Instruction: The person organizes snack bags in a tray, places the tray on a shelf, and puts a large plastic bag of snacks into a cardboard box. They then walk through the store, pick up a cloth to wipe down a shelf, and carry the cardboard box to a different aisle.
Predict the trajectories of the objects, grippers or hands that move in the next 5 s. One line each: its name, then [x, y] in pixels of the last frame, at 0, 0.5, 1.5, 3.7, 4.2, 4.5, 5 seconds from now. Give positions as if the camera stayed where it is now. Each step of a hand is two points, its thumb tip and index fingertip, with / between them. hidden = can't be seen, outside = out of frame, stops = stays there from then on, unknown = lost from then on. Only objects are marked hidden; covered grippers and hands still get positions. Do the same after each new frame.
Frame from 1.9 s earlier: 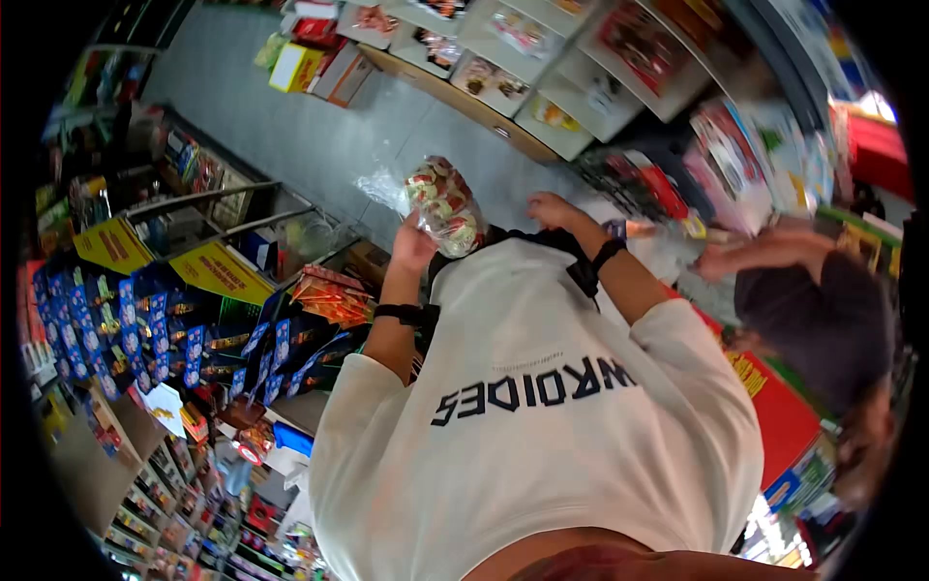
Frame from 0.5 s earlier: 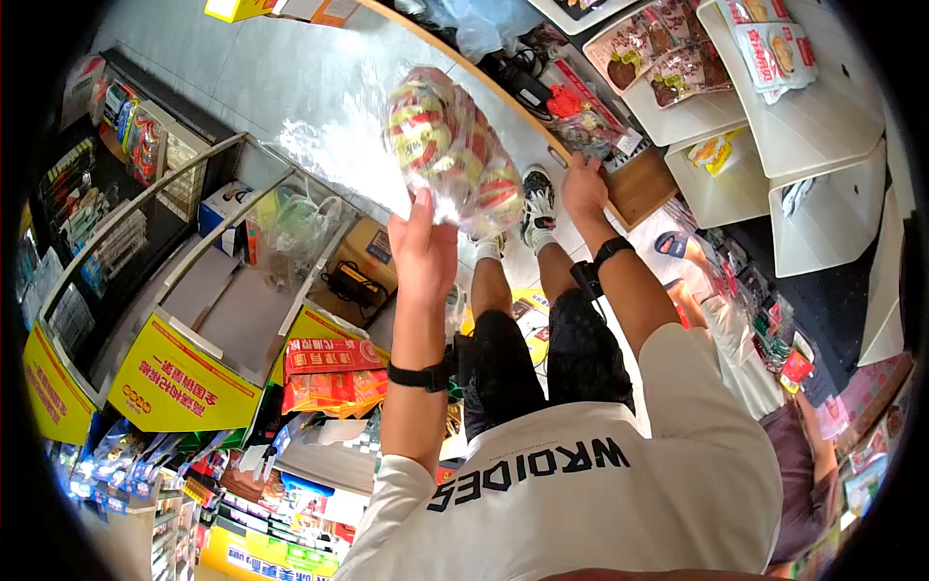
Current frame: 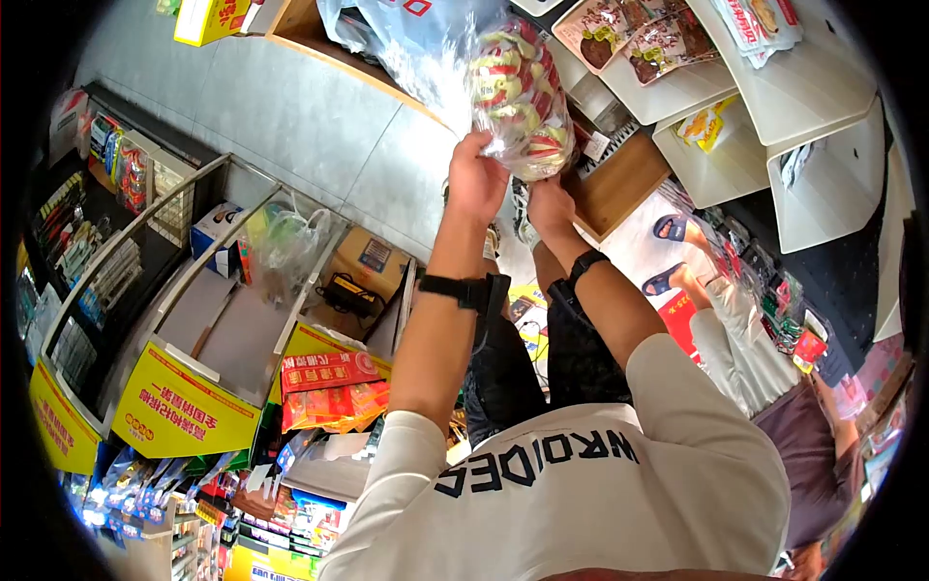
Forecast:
clear plastic bag of yellow and red snacks: [518, 99] [537, 128] [554, 130] hidden hidden hidden hidden
long wooden drawer: [453, 90] [472, 100] [483, 96] [376, 159] hidden hidden hidden
left hand: [486, 128]/[500, 108] [550, 124]/[555, 128] [529, 171]/[516, 156] [345, 515]/[350, 508] [531, 524]/[544, 511] [639, 406]/[642, 394] [673, 442]/[674, 436]
right hand: [537, 188]/[538, 177] [563, 179]/[583, 150] [572, 94]/[578, 97] [460, 247]/[463, 238] [431, 427]/[430, 422] [484, 455]/[484, 450] [548, 452]/[545, 446]

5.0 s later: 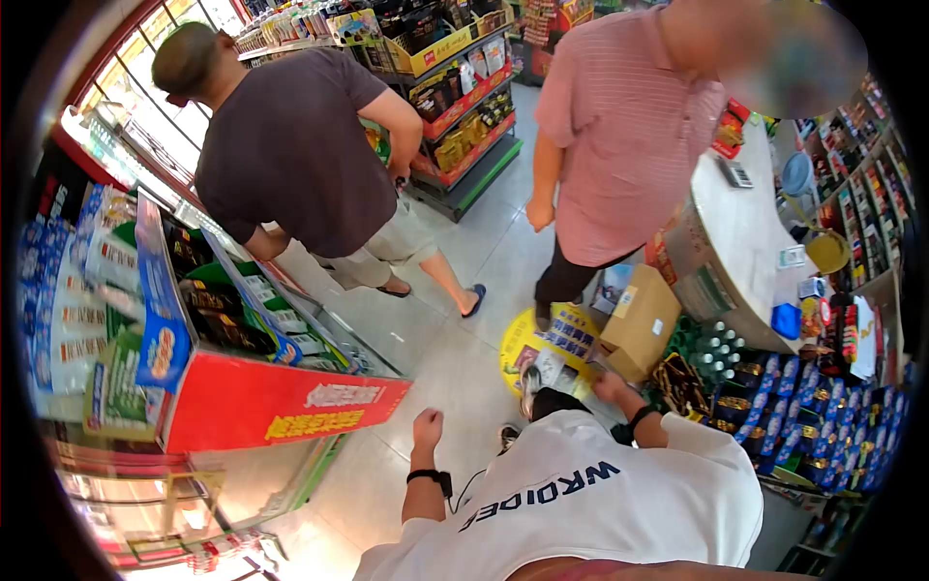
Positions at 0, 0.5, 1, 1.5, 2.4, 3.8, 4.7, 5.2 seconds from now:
left hand: [437, 411]/[436, 412] [389, 268]/[389, 270] [381, 215]/[378, 221] [453, 125]/[448, 133] [551, 65]/[551, 70] [426, 31]/[425, 32] [362, 46]/[365, 48] [359, 70]/[362, 74]
right hand: [590, 382]/[590, 384] [434, 237]/[436, 241] [495, 149]/[494, 153] [568, 118]/[567, 119] [616, 55]/[616, 54] [437, 25]/[439, 27] [396, 36]/[398, 35] [368, 60]/[373, 61]

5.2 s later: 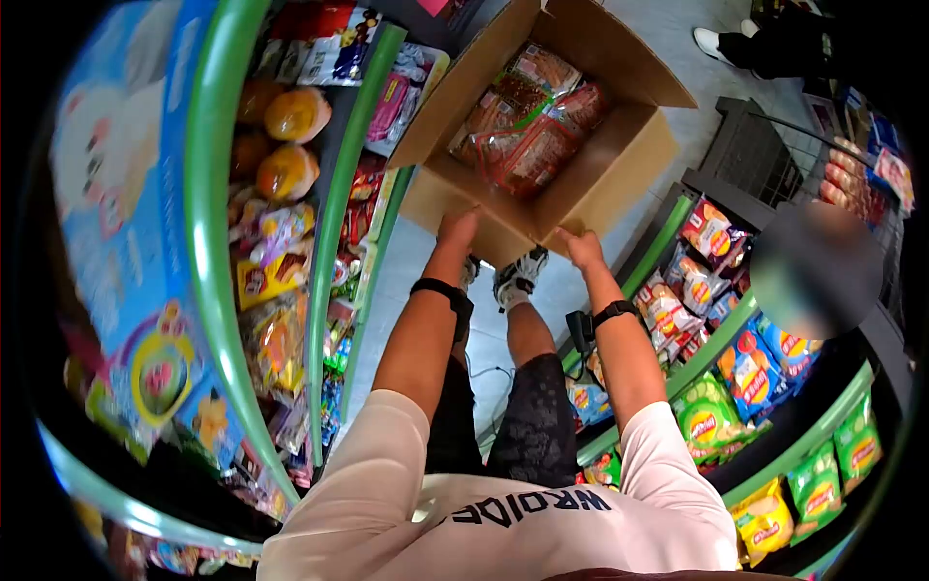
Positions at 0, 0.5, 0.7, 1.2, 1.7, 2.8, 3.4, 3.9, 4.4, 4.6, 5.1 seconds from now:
open cardboard box of snack packs: [534, 123] [546, 113] [572, 173] [552, 422] [402, 463] [380, 552] [421, 572] outside [504, 578] [525, 573] [573, 565]
left hand: [478, 203]/[469, 210] [492, 204]/[492, 199] [496, 292]/[496, 285] [458, 512]/[453, 495] [393, 514]/[396, 504] [408, 568]/[412, 565] [428, 577]/[432, 575] outside [499, 580]/[500, 578] [520, 577]/[521, 575] [555, 572]/[556, 569]
right hand: [557, 226]/[574, 228] [578, 232]/[577, 222] [604, 327]/[602, 310] [655, 445]/[658, 414] [489, 472]/[491, 467] [372, 537]/[377, 534] [397, 563]/[398, 559] [442, 573]/[443, 570] [486, 571]/[487, 569] [508, 567]/[508, 564] [559, 563]/[558, 560]

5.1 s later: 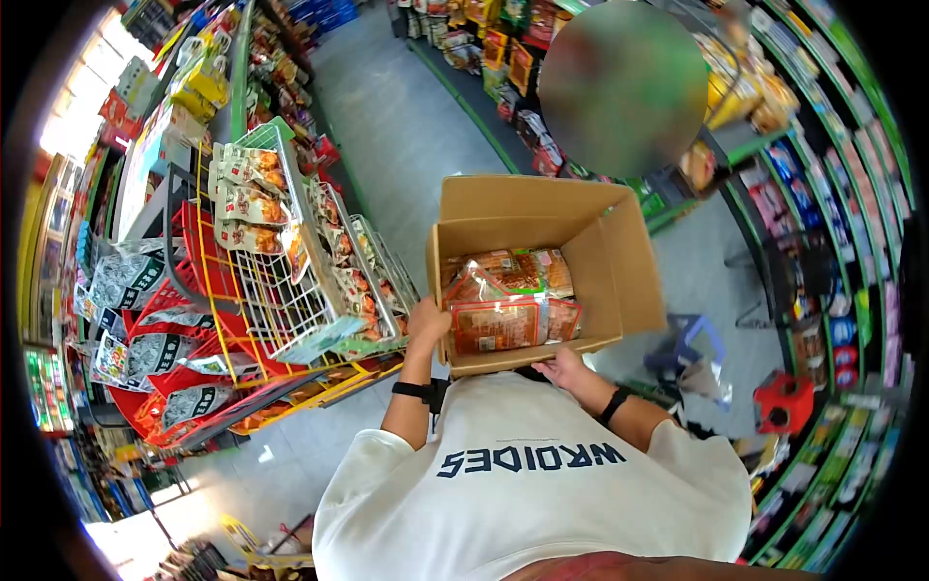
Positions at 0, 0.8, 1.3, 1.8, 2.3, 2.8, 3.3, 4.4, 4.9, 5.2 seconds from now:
open cardboard box of snack packs: [525, 279] [448, 162] [411, 100] [399, 85] [386, 96] [386, 107] [384, 103] [384, 88] [372, 83] [369, 79]
left hand: [445, 309]/[439, 303] [427, 205]/[423, 219] [395, 138]/[395, 148] [375, 113]/[376, 121] [379, 128]/[379, 132] [392, 132]/[392, 138] [396, 128]/[393, 131] [410, 101]/[405, 104] [358, 94]/[356, 97] [333, 106]/[334, 107]
right hand: [551, 341]/[542, 342] [490, 177]/[487, 183] [445, 102]/[448, 110] [430, 90]/[430, 98] [414, 95]/[417, 100] [415, 107]/[418, 110] [410, 100]/[412, 103] [412, 95]/[417, 89] [394, 80]/[397, 80] [394, 72]/[397, 71]

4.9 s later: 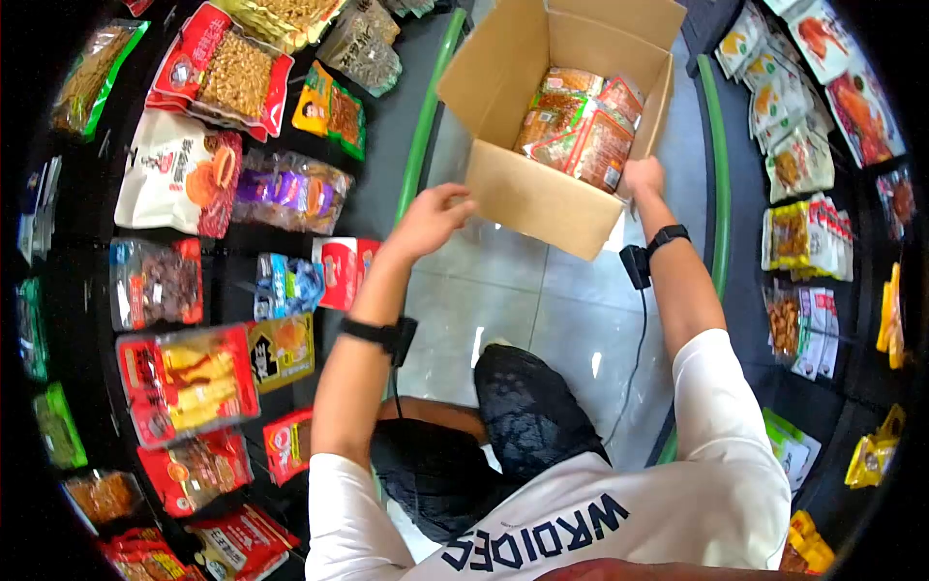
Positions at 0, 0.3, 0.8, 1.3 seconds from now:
open cardboard box of snack packs: [569, 116] [572, 83] [598, 65] [609, 54]
left hand: [474, 203]/[471, 190] [376, 190]/[385, 184] [393, 111]/[397, 109] [384, 83]/[358, 95]
right hand: [631, 160]/[639, 163] [646, 124]/[654, 124] [670, 86]/[677, 86] [674, 58]/[682, 56]

